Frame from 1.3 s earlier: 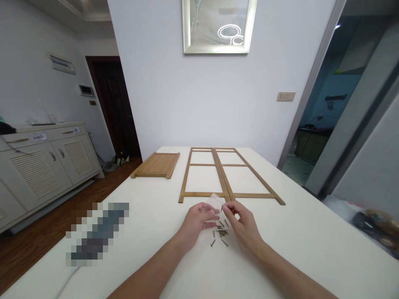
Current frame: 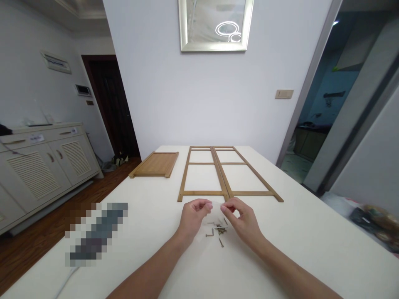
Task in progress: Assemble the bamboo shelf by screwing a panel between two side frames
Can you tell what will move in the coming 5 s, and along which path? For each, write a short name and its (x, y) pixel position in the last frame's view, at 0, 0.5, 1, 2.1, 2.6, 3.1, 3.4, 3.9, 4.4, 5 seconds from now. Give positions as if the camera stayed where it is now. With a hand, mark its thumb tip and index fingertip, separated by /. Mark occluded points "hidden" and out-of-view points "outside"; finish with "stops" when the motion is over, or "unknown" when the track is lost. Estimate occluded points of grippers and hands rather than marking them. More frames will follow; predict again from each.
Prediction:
small clear plastic bag: (216, 214) (215, 221) (208, 221) (153, 212) (153, 212) (153, 212) (153, 212) (153, 212) (153, 212) (173, 222)
silver hex key: hidden hidden hidden (218, 228) (223, 213) (228, 224) (231, 233) (235, 232) hidden hidden
left hand: (213, 204)/(212, 202) (216, 208)/(215, 211) (209, 202)/(209, 206) (192, 205)/(194, 206) (209, 224)/(215, 223) (212, 232)/(216, 227) (214, 235)/(215, 229) (213, 235)/(215, 227) (215, 233)/(218, 231) (173, 212)/(169, 206)
right hand: (222, 205)/(223, 209) (218, 208)/(218, 214) (220, 209)/(216, 198) (226, 227)/(224, 225) (230, 212)/(232, 218) (239, 226)/(240, 230) (242, 238)/(250, 245) (238, 237)/(248, 245) (224, 232)/(218, 236) (216, 243)/(215, 226)

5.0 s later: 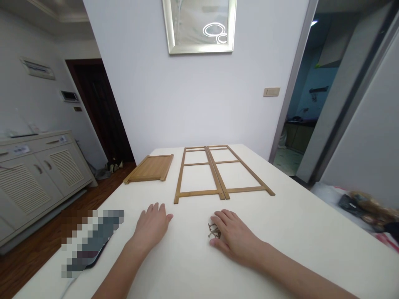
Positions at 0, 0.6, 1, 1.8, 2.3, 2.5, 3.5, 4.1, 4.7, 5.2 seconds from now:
small clear plastic bag: (166, 223) (194, 234) (197, 233) (207, 247) stops
bunch of brass screws: (214, 231) (210, 228) hidden hidden (207, 239) stops
left hand: (170, 214)/(166, 209) (206, 251)/(208, 231) (199, 252)/(207, 242) (202, 254)/(212, 253) (193, 218)/(198, 220) (194, 216)/(198, 222) (201, 244)/(204, 239) (200, 240)/(205, 237) (197, 238)/(204, 238) (199, 239)/(203, 241)
right hand: (212, 240)/(211, 224) (209, 231)/(212, 233) (210, 229)/(212, 231) (206, 231)/(207, 240) (226, 226)/(222, 225) (230, 237)/(228, 242) (221, 228)/(220, 233) (220, 220)/(214, 225) (224, 221)/(215, 229) (222, 220)/(219, 228)

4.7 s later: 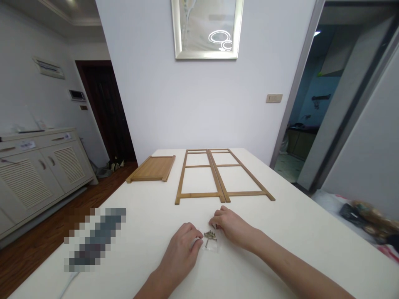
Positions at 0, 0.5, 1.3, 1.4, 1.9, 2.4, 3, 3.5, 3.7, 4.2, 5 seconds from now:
silver hex key: hidden hidden hidden hidden (227, 224) hidden hidden hidden hidden (234, 230) (224, 232)
left hand: (198, 238)/(204, 240) (199, 240)/(202, 243) (191, 234)/(199, 230) (191, 236)/(200, 232) (196, 238)/(201, 240) (197, 240)/(201, 239) (197, 239)/(198, 245) (201, 245)/(207, 251) (199, 240)/(204, 246) (202, 244)/(205, 239) (205, 248)/(215, 241)
right hand: (224, 223)/(215, 231) (222, 223)/(219, 231) (204, 234)/(200, 242) (207, 230)/(201, 238) (232, 223)/(226, 225) (217, 235)/(212, 244) (219, 239)/(215, 249) (216, 238)/(212, 246) (226, 227)/(220, 233) (240, 233)/(236, 236) (230, 243)/(222, 242)

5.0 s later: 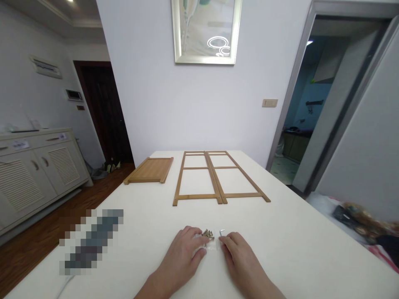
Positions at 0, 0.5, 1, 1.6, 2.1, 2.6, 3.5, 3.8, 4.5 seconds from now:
bamboo shelf panel: (150, 169) (150, 169) (150, 169) (150, 169) (152, 168) (153, 168) (186, 169) (217, 181) (243, 189)
left hand: (202, 248)/(212, 241) (201, 247)/(207, 242) (200, 245)/(207, 240) (169, 188)/(167, 189) (167, 178)/(163, 181) (169, 178)/(169, 183) (198, 187)/(198, 199) (228, 209)/(233, 225) (202, 251)/(200, 234)
right hand: (226, 243)/(219, 242) (228, 243)/(220, 230) (232, 239)/(222, 229) (233, 213)/(226, 208) unknown

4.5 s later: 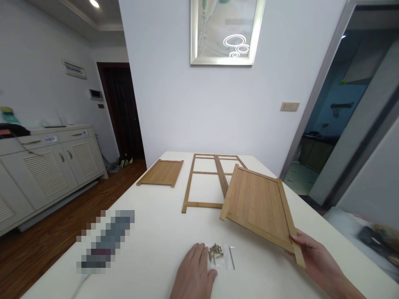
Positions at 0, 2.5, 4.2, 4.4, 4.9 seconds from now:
bamboo shelf panel: (257, 205) (268, 215) (258, 210) (239, 209) (207, 176)
right hand: (288, 237)/(276, 221) (304, 242)/(287, 225) (293, 238)/(273, 220) (276, 232)/(259, 216) (252, 198)/(249, 198)

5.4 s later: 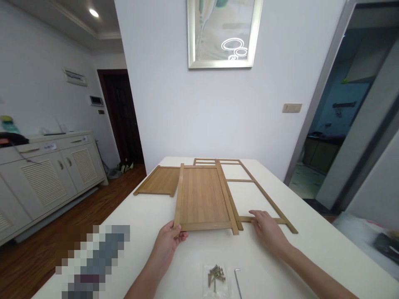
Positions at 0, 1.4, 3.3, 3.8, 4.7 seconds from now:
bamboo shelf panel: (204, 196) (229, 205) hidden (262, 213) (261, 208)
bamboo ladder-like side frame: (206, 184) (206, 184) (199, 183) (200, 185) (197, 180)
bamboo ladder-like side frame: (244, 188) (260, 181) stops
left hand: (185, 223)/(184, 223) (211, 225)/(211, 228) (172, 206)/(167, 212) (174, 209)/(173, 215) (171, 196)/(170, 197)

